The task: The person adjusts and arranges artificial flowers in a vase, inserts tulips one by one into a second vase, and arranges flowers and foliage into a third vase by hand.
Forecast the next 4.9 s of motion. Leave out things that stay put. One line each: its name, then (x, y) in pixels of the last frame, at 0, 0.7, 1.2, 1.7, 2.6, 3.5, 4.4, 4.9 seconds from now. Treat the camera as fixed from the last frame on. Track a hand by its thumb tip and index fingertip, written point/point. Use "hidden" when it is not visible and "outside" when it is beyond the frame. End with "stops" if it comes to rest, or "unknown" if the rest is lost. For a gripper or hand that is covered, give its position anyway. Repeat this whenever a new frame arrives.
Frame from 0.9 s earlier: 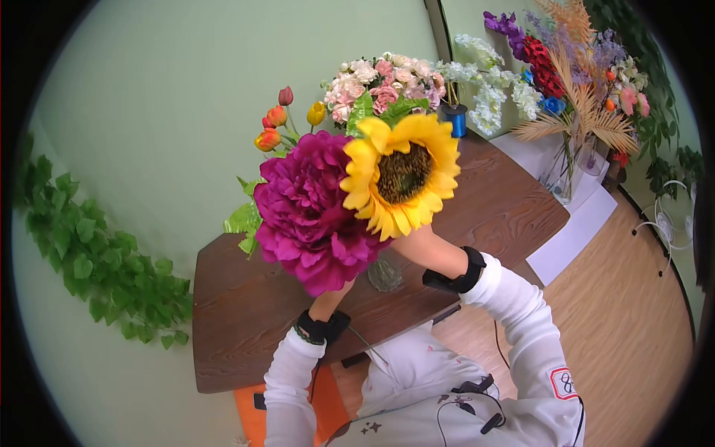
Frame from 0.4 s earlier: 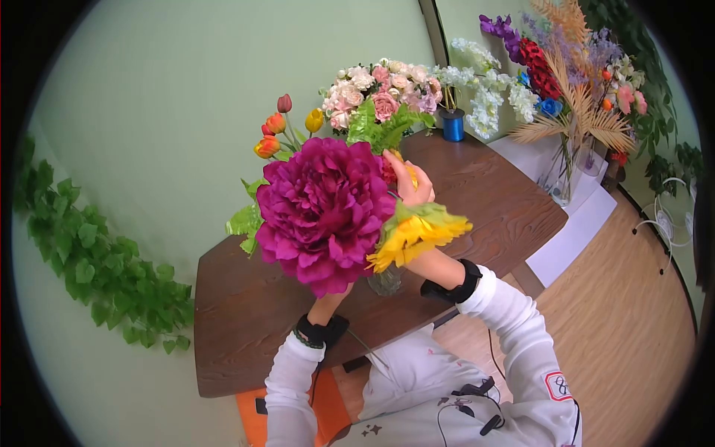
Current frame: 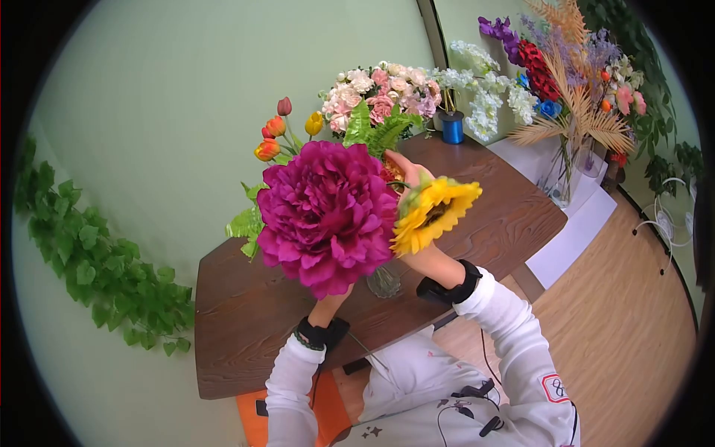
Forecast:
yellow sunflower: (436, 215) (406, 249) (440, 223) (454, 211) (432, 170) (404, 177) (419, 214) (405, 175)
large magenta peony: (326, 217) (319, 217) (329, 214) (345, 210) (342, 213) (339, 213) stops
left hand: (355, 262)/(348, 244) (358, 264)/(351, 245) (358, 263)/(352, 249) (363, 260)/(354, 240) (363, 261)/(352, 237) (339, 245)/(337, 221) (349, 251)/(349, 229) (364, 242)/(364, 223)
right hand: (375, 191)/(389, 156) (375, 212)/(379, 202) (384, 198)/(389, 170) (380, 201)/(384, 187) (359, 210)/(367, 168) (360, 234)/(364, 194) (389, 244)/(440, 187) (406, 207)/(419, 182)

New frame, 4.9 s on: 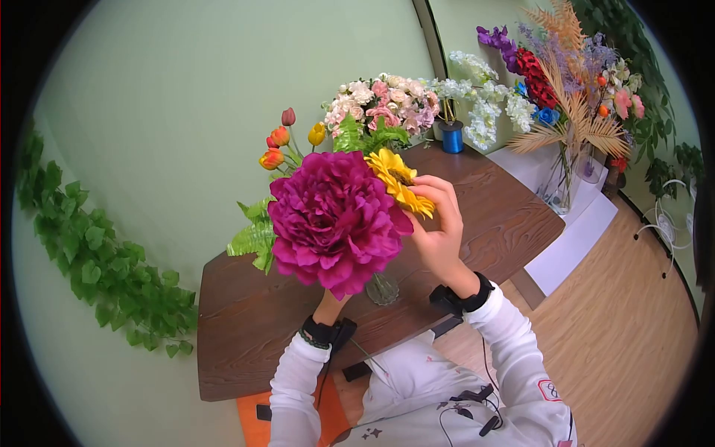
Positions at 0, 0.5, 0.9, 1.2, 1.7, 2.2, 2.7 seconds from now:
yellow sunflower: (401, 183) (387, 166) (383, 181) (380, 178) (388, 188) (399, 197) (427, 189)
large magenta peony: (335, 222) (326, 219) (317, 226) (316, 225) (323, 225) (333, 221) (357, 212)
left hand: (364, 248)/(363, 230) (354, 252)/(354, 242) (349, 255)/(348, 244) (349, 255)/(348, 246) (352, 255)/(351, 245) (361, 263)/(346, 240) (336, 287)/(337, 271)
right hand: (401, 213)/(413, 189) (386, 187)/(412, 152) (389, 212)/(391, 182) (391, 205)/(393, 180) (419, 213)/(424, 181) (419, 236)/(416, 202) (400, 267)/(401, 251)

